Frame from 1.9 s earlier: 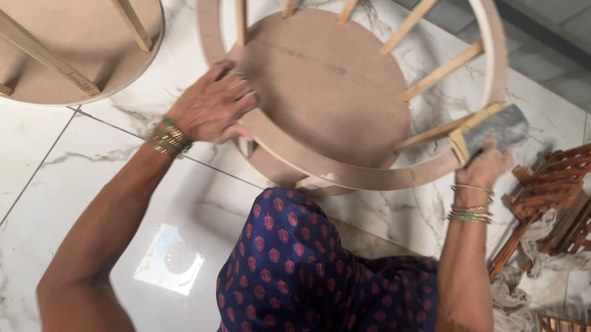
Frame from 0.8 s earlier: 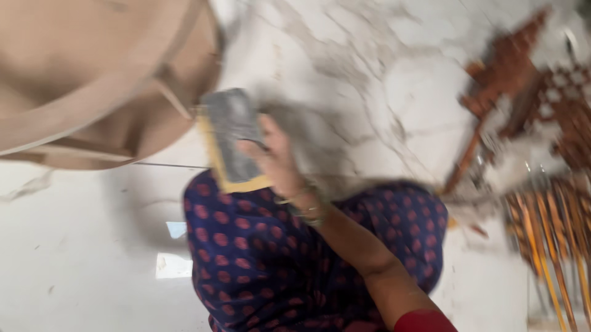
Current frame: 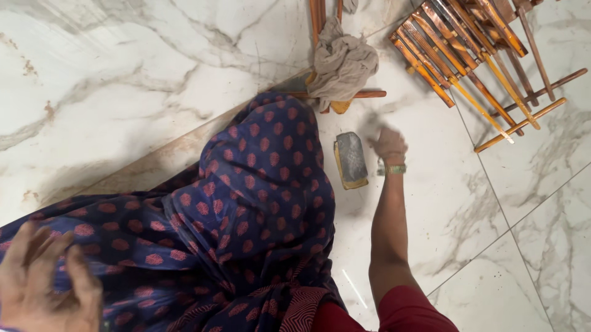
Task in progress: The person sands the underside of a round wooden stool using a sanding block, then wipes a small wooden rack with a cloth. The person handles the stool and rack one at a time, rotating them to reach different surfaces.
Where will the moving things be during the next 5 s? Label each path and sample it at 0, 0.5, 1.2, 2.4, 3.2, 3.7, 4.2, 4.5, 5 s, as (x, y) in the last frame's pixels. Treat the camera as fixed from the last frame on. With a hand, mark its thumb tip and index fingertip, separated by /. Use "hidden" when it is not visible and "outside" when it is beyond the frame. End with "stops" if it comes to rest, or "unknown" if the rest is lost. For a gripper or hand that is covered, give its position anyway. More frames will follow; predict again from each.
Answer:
small cart-shaped wooden rack: (320, 23) (320, 23) (320, 23) (320, 23) (320, 23) (320, 23) outside outside outside
large beige cloth: (342, 69) (351, 44) outside outside (217, 5) (473, 3) (368, 76) (360, 63) (483, 38)
narrow beige rag strip: (349, 6) (349, 6) (349, 6) (349, 6) (349, 6) (349, 6) (349, 6) outside (382, 190)
left hand: (73, 252)/(67, 240) (122, 218)/(122, 210) (171, 172)/(164, 157) outside outside (116, 117)/(66, 81) (129, 30)/(125, 19) outside (388, 174)/(386, 118)
right hand: (364, 136)/(375, 128) (366, 47)/(372, 35) outside (256, 3)/outside (270, 15)/outside (489, 28)/outside (423, 79)/(395, 61) (414, 73)/(389, 56) (571, 19)/outside

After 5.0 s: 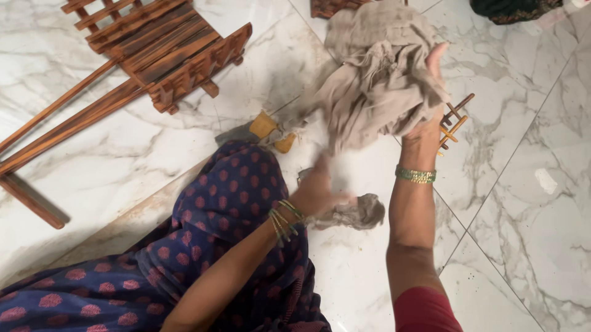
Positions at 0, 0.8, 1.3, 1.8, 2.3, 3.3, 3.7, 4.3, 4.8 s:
small cart-shaped wooden rack: (166, 51) (166, 51) (166, 51) (166, 51) (166, 51) (166, 51) (166, 51) (166, 51) (178, 48)
large beige cloth: (380, 78) (355, 65) (199, 86) (205, 112) (172, 139) (125, 161) (165, 147) (155, 188) (161, 106)
small beige rag: hidden hidden (273, 129) (372, 179) stops
left hand: (349, 197)/(335, 149) (270, 118)/(274, 105) (152, 82)/(169, 71) (121, 95)/(176, 76) (50, 134)/(54, 135) (89, 161)/(95, 156) (91, 176)/(53, 180) (110, 184)/(111, 185) (119, 195)/(99, 202)
right hand: (437, 62)/(421, 42) (398, 56)/(389, 36) (285, 128)/(278, 115) (357, 159)/(365, 146) (196, 99)/(187, 98) (167, 159)/(165, 133) (168, 136)/(159, 136) (153, 178)/(148, 158) (159, 114)/(149, 86)

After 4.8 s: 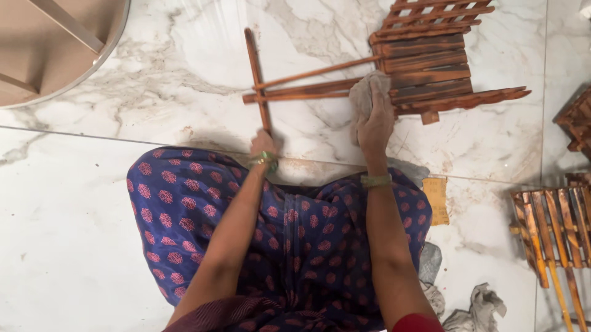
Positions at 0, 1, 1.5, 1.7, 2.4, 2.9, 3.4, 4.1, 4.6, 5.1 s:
large beige cloth: (369, 101) (308, 110) (349, 74) (304, 102) (323, 108) (307, 106) (343, 118) (302, 127) (311, 152) (319, 148)
left hand: (279, 135)/(264, 128) (279, 149)/(272, 145) (278, 153)/(273, 146) (278, 152)/(273, 148) (277, 150)/(273, 148) (281, 149)/(275, 145) (288, 150)/(271, 145) (277, 114)/(282, 126) (285, 120)/(302, 120) (307, 164)/(313, 146)
right hand: (362, 105)/(377, 82) (306, 119)/(306, 108) (336, 86)/(338, 69) (294, 103)/(294, 80) (312, 105)/(312, 101) (285, 105)/(291, 100) (364, 116)/(360, 99) (347, 138)/(364, 118) (361, 118)/(355, 114) (346, 124)/(347, 124)

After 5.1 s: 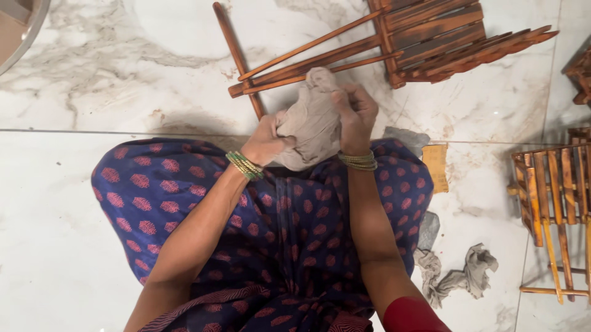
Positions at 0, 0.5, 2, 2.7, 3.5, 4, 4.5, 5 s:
small cart-shaped wooden rack: (432, 33) (432, 33) (428, 20) (426, 12) (428, 17) (423, 26) stops
large beige cloth: (310, 122) (294, 138) (239, 36) (244, 22) (259, 29) (293, 98) (298, 154) (295, 75)
left hand: (298, 141)/(304, 119) (293, 119)/(292, 127) (290, 138)/(275, 133) (288, 113)/(292, 123) (290, 108)/(294, 117) (252, 89)/(286, 104) (266, 83)/(288, 96) (258, 83)/(275, 99)
right hand: (339, 93)/(341, 93) (314, 122)/(327, 93) (232, 37)/(230, 21) (244, 4)/(241, 7) (281, 20)/(258, 15) (313, 116)/(300, 95) (319, 173)/(300, 166) (315, 91)/(306, 79)

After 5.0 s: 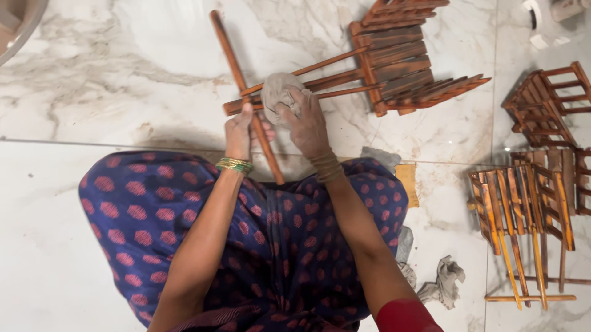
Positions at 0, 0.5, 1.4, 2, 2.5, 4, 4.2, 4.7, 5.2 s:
small cart-shaped wooden rack: (393, 63) (392, 65) (354, 70) (353, 75) (334, 97) (319, 106) stops
large beige cloth: (282, 97) (296, 84) (444, 125) (452, 94) (322, 54) (427, 132) (359, 186) (255, 203) (440, 223)
small beige rag: (449, 279) (449, 279) (449, 279) (449, 279) (449, 279) (449, 279) (449, 279) (441, 264) (529, 242)
left hand: (246, 103)/(261, 119) (237, 106)/(253, 123) (168, 51)/(163, 50) (260, 82)/(237, 41) (292, 131)/(297, 118) (267, 146)/(279, 119) (335, 220)/(326, 160) (267, 215)/(267, 197) (443, 243)/(434, 196)
right hand: (300, 112)/(292, 101) (319, 95)/(310, 79) (438, 137)/(453, 123) (444, 124)/(452, 100) (344, 73)/(325, 49) (420, 147)/(426, 127) (374, 201)/(374, 181) (425, 266)/(440, 259) (512, 258)/(510, 235)

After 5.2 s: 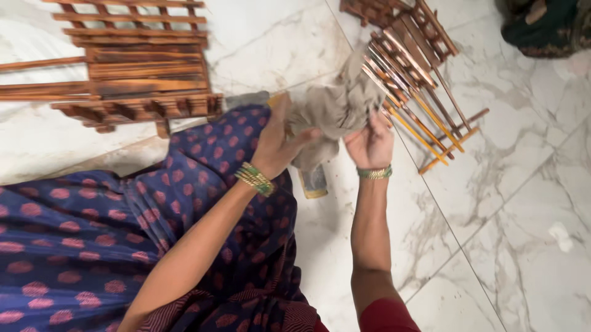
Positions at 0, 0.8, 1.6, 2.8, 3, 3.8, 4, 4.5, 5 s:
small cart-shaped wooden rack: (148, 74) (148, 74) (148, 74) (143, 79) (143, 75) (140, 73) (139, 79) (136, 71) (132, 67)
large beige cloth: (319, 124) hidden (328, 167) stops
small beige rag: (362, 88) (257, 144) (153, 131) (115, 51) (198, 53) (219, 77) (119, 76) (201, 96) (131, 107)
left hand: (315, 134)/(286, 100) (225, 84)/(239, 110) (172, 128)/(173, 121) (150, 127)/(135, 118) (150, 127)/(136, 120) (146, 125)/(125, 113) (136, 125)/(107, 112) (120, 124)/(104, 113) (112, 123)/(98, 112)
right hand: (374, 114)/(361, 96) (296, 139)/(294, 113) (205, 121)/(182, 110) (161, 70)/(139, 64) (224, 69)/(208, 62) (241, 83)/(231, 85) (175, 87)/(163, 82) (227, 102)/(218, 107) (178, 110)/(175, 110)

